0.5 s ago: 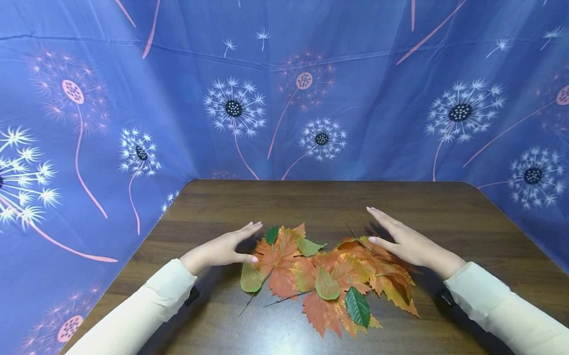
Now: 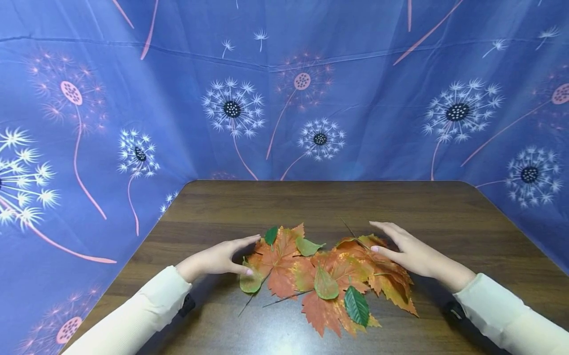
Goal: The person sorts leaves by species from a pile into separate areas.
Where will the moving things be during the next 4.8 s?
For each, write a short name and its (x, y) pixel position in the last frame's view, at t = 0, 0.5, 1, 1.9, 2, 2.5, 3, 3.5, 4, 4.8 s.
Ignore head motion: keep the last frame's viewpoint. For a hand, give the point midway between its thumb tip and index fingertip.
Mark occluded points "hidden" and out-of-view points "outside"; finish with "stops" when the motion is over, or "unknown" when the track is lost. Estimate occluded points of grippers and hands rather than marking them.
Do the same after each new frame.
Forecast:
small red-green oval leaf: hidden hidden hidden hidden hidden hidden hidden hidden (410, 264) (410, 250)
left hand: (260, 256) (260, 264) (259, 269) stops
right hand: (378, 236) (385, 255) (390, 266) (397, 280) (397, 280) (398, 279) (401, 274) (401, 268) (405, 257) (408, 243)

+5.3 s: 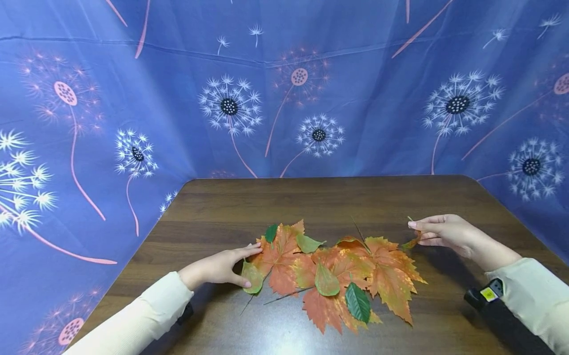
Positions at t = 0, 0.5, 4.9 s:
small red-green oval leaf: (413, 240) (406, 224) (412, 199)
right hand: (417, 229) (416, 213) (433, 195)

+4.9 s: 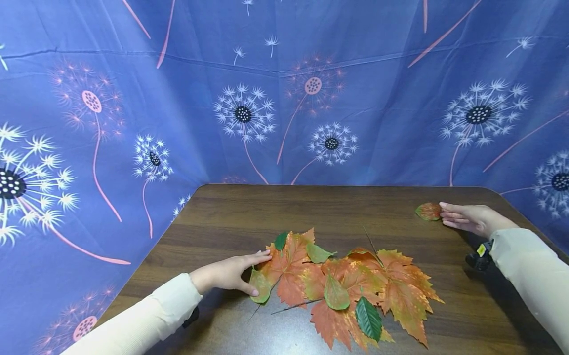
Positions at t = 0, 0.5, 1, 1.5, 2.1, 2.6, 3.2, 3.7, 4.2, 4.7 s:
right hand: (451, 207) (445, 204) (447, 203) (447, 201) (444, 203) (432, 205) (417, 212) (408, 215) (389, 224) (376, 236)

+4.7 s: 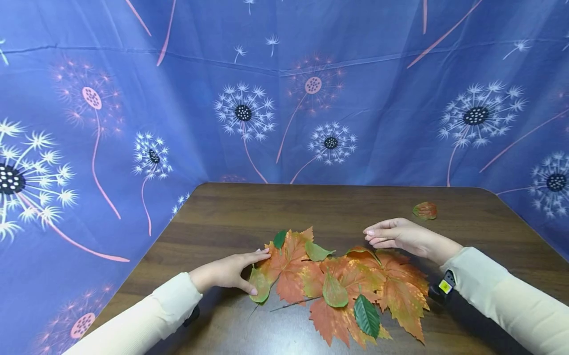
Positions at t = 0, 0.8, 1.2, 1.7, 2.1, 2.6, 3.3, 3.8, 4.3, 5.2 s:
red-orange oval leaf with green edge: (359, 253) (359, 253) (359, 253) (357, 255) (357, 255) (359, 254) (363, 251) (367, 242) (383, 229) (402, 216)
right hand: (375, 234) (366, 251) (367, 254) (364, 258) (364, 259) (365, 253) (366, 247) (372, 236) (390, 222) (411, 209)

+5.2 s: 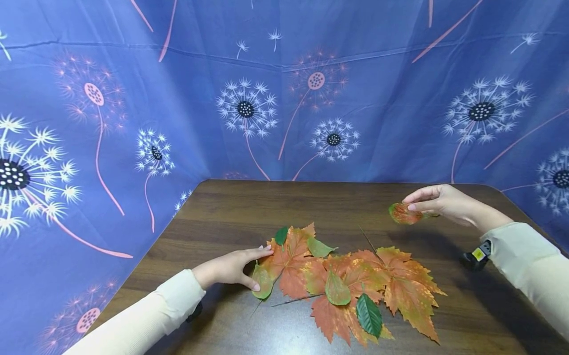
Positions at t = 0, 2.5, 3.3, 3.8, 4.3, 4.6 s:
red-orange oval leaf with green edge: (405, 213) hidden (446, 214) stops

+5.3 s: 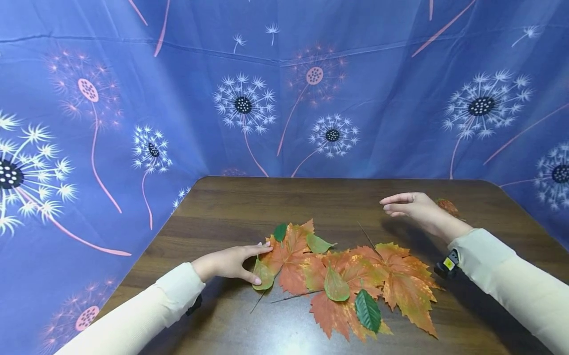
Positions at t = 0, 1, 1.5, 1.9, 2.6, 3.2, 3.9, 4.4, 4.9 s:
pale green oval leaf: (318, 245) (318, 245) (318, 245) (319, 244) (318, 245) (323, 242) (335, 233) (341, 228) (351, 212)
right hand: (390, 205) (348, 234) (342, 245) (342, 247) (339, 246) (346, 238) (358, 230) (365, 225) (375, 210)

